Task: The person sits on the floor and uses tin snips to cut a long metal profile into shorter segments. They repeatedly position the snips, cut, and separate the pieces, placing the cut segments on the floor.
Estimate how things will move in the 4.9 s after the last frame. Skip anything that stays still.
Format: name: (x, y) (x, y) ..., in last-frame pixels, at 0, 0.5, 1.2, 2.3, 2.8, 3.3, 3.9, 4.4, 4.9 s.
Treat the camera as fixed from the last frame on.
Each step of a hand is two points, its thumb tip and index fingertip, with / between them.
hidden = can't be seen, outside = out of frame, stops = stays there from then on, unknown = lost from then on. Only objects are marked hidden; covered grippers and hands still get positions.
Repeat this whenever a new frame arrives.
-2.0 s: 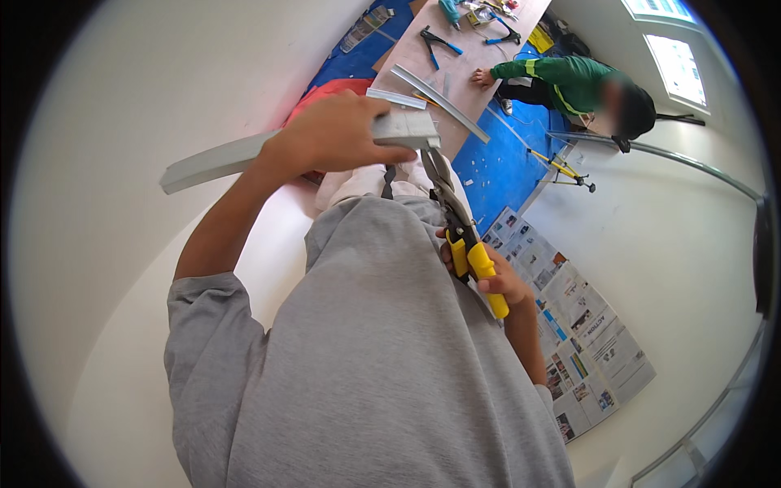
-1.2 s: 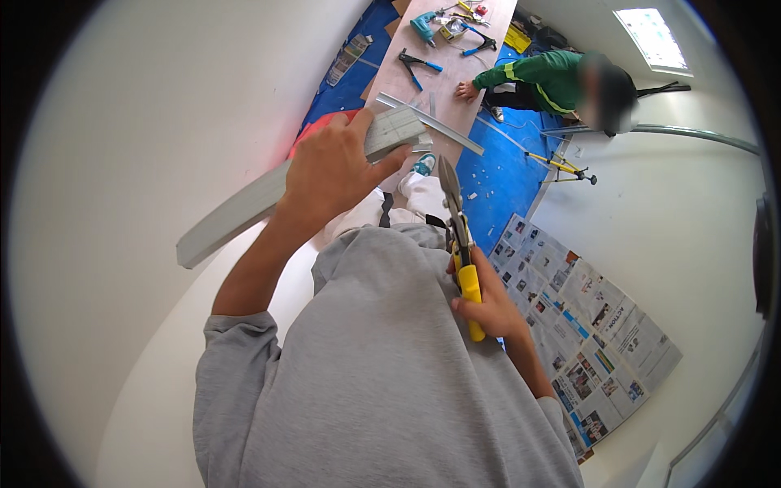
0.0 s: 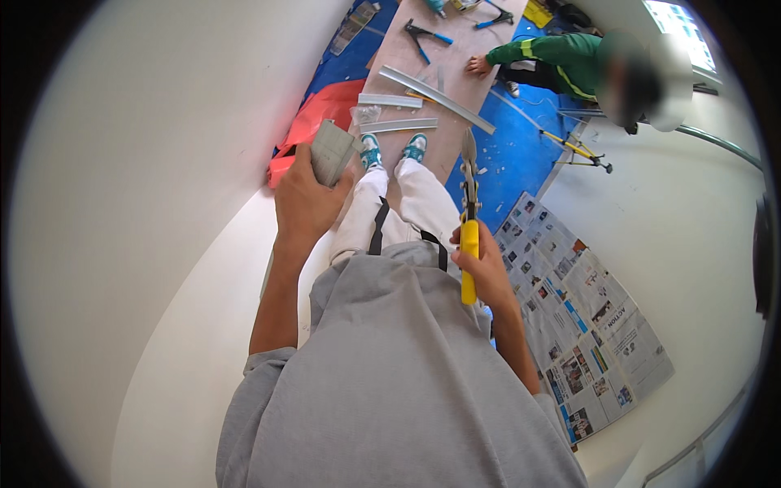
long silver metal profile: (305, 193) (353, 67) (384, 18) (409, 87) (410, 85) (413, 82) (413, 84) (402, 84) (385, 68)
yellow-handled tin snips: (470, 217) (434, 105) (407, 100) (415, 100) stops
left hand: (347, 172)/(314, 157) (381, 43)/(348, 40) outside (426, 83)/(427, 67) (428, 76)/(424, 65) (427, 74)/(419, 66) (428, 77)/(422, 67) (428, 80)/(425, 71) (400, 65)/(397, 48)
right hand: (452, 250)/(458, 225) (421, 113)/(441, 120) (402, 93)/(423, 94) (437, 67)/(435, 66) (436, 64)/(436, 65) (436, 67)/(438, 68) (438, 69)/(439, 71) (427, 65)/(427, 68) (417, 90)/(417, 92)

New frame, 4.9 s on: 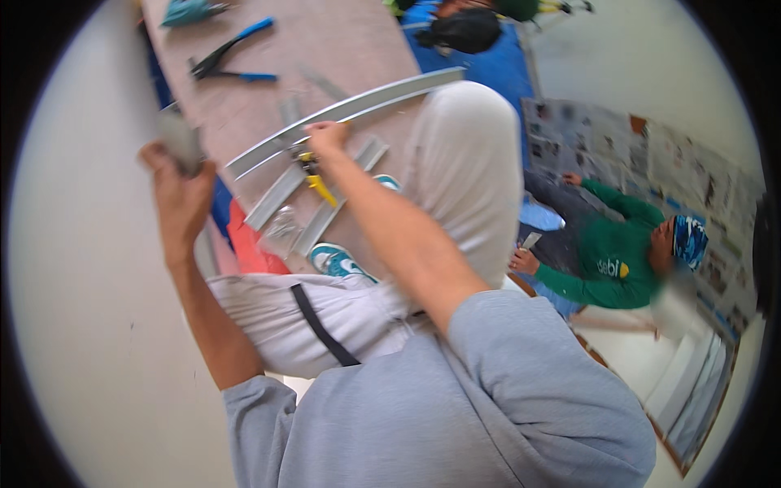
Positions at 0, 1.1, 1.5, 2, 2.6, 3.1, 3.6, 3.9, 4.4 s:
long silver metal profile: (193, 195) (187, 216) (185, 223) (187, 225) (195, 236) stops
yellow-handled tin snips: (307, 167) (300, 180) (332, 207) (333, 202) (334, 204) (340, 213) (348, 214) stops
left hand: (206, 156)/(170, 141) (226, 164)/(212, 129) (228, 163)/(214, 138) (241, 169)/(229, 138) (255, 175)/(238, 150) (251, 174)/(237, 151) (252, 177)/(241, 152) (254, 174)/(239, 143) (260, 181)/(249, 149)
right hand: (304, 127)/(309, 129) (315, 198)/(312, 198) (359, 273)/(357, 201) (359, 266)/(353, 193) (354, 261)/(371, 185) (362, 270)/(366, 203) (375, 279)/(366, 214) stops

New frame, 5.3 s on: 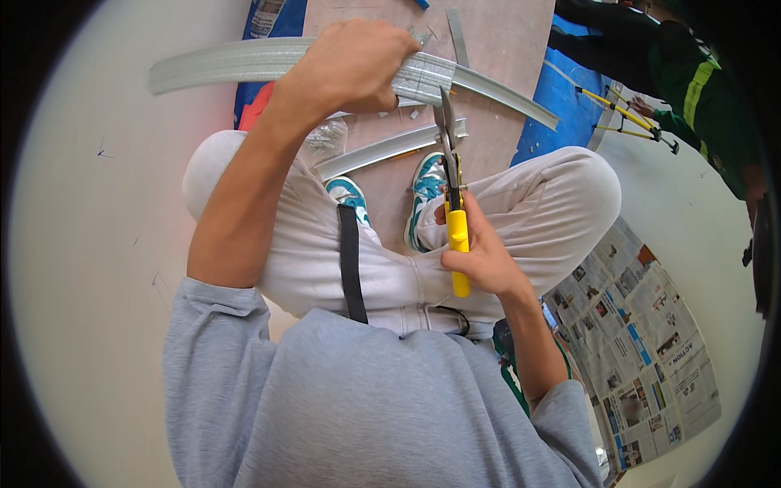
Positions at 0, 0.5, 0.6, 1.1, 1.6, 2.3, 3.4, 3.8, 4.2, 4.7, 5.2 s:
long silver metal profile: (295, 60) (276, 90) (275, 88) (275, 87) (276, 80) (299, 86) (295, 86) (295, 85) (293, 89) stops
yellow-handled tin snips: (453, 193) (446, 180) (442, 185) (455, 185) (475, 192) (465, 184) (463, 173) (461, 173) (455, 171) (456, 179) (456, 181)
left hand: (383, 85)/(408, 53) (388, 82)/(390, 52) (384, 81)/(389, 42) (385, 98)/(396, 53) (380, 84)/(391, 38) (394, 90)/(407, 60) (396, 85)/(409, 56) (398, 89)/(408, 59) (397, 92)/(405, 64) (395, 101)/(405, 76) (398, 103)/(406, 74)
right hand: (443, 255)/(442, 193) (415, 244)/(452, 179) (415, 251)/(454, 184) (433, 255)/(452, 188) (451, 259)/(475, 189) (444, 255)/(472, 168) (436, 251)/(459, 163) (438, 248)/(449, 169) (438, 238)/(442, 179) (428, 235)/(443, 188) (432, 236)/(445, 194)

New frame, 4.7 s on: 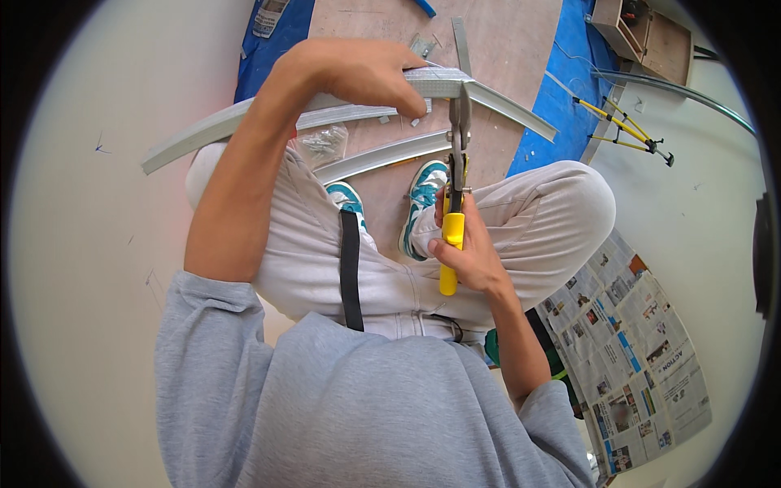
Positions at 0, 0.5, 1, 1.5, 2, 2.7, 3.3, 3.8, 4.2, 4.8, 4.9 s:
long silver metal profile: (300, 100) (302, 98) (303, 96) (294, 101) (309, 92) (301, 68) (292, 83) (296, 81) (308, 81) (319, 73) (319, 76)
yellow-handled tin snips: (456, 190) (456, 191) (457, 189) (448, 185) (457, 204) (467, 198) (471, 194) (478, 194) (473, 181) (473, 188) (474, 190)
left hand: (402, 112)/(411, 87) (406, 115)/(412, 84) (408, 112)/(411, 87) (399, 115)/(397, 91) (411, 113)/(408, 84) (413, 71)/(417, 25) (415, 80)/(413, 50) (415, 78)/(425, 59) (418, 80)/(421, 55) (423, 81)/(430, 55) (424, 83)/(431, 58)
right hand: (428, 244)/(443, 198) (431, 245)/(445, 204) (432, 242)/(442, 206) (428, 237)/(428, 207) (434, 262)/(444, 196) (440, 276)/(456, 200) (443, 264)/(464, 202) (462, 265)/(460, 212) (451, 248)/(453, 184) (446, 245)/(459, 201) (450, 249)/(458, 205)

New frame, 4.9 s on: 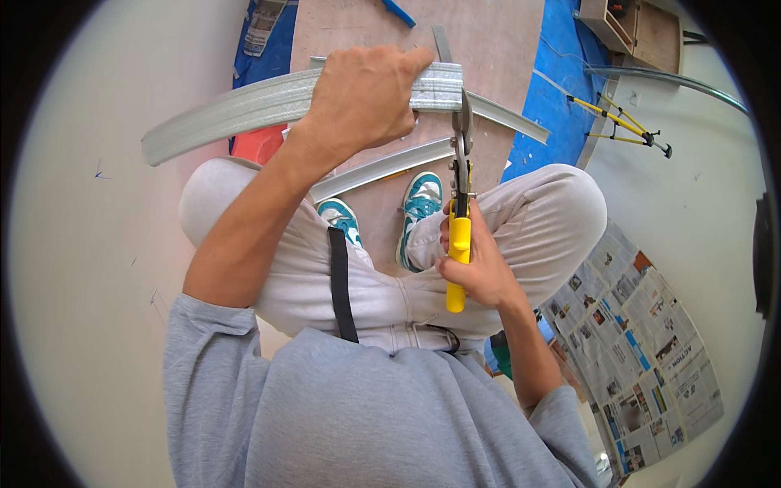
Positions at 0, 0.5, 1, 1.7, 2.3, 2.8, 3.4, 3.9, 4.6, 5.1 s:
long silver metal profile: (295, 98) (283, 93) (284, 101) (297, 111) (294, 110) (293, 116) (287, 111) (297, 115) (309, 108) (315, 105)
yellow-handled tin snips: (460, 201) (445, 202) (441, 206) (450, 209) (450, 208) (455, 211) (464, 203) (466, 206) (475, 201) (479, 197)
left hand: (400, 96)/(406, 70) (387, 100)/(398, 77) (380, 106)/(395, 82) (389, 117)/(409, 85) (395, 117)/(405, 94) (394, 129)/(402, 97) (390, 112)/(399, 89) (399, 124)/(406, 93) (427, 143)/(408, 90) (443, 116)/(399, 89)
right hand: (438, 262)/(445, 217) (425, 263)/(425, 225) (422, 262)/(425, 228) (424, 268)/(430, 228) (425, 272)/(429, 239) (431, 273)/(434, 241) (445, 271)/(440, 228) (447, 272)/(451, 240) (466, 275)/(450, 208) (462, 265)/(474, 213)

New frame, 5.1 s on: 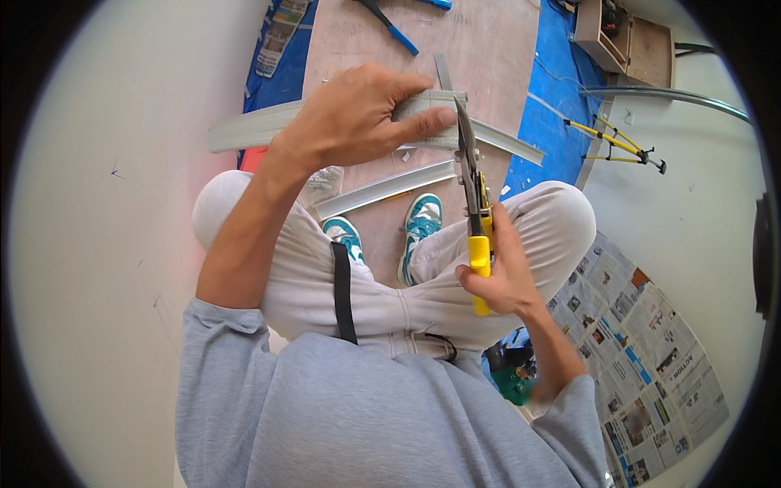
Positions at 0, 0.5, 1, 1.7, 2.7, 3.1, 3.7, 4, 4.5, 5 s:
long silver metal profile: (332, 122) (321, 97) (301, 97) (294, 109) (494, 97) (555, 177) (502, 153) (469, 147) (432, 164) (419, 168)
yellow-handled tin snips: (476, 210) (471, 198) (447, 168) (444, 165) (557, 210) (540, 251) (511, 231) (474, 232) (441, 233) (431, 234)
left hand: (443, 135)/(406, 111) (404, 91)/(387, 60) (416, 49)/(384, 76) (410, 48)/(363, 90) (593, 142)/(572, 110) (599, 241)/(602, 199) (567, 197)/(533, 179) (524, 196)/(490, 184) (476, 203)/(467, 192) (448, 194)/(460, 197)
right hand: (461, 272)/(472, 225) (452, 258)/(443, 207) (432, 226)/(437, 179) (431, 221)/(437, 183) (532, 249)/(554, 202) (514, 263)/(554, 227) (492, 254)/(494, 233) (457, 251)/(460, 238) (428, 245)/(427, 240) (421, 245)/(421, 237)

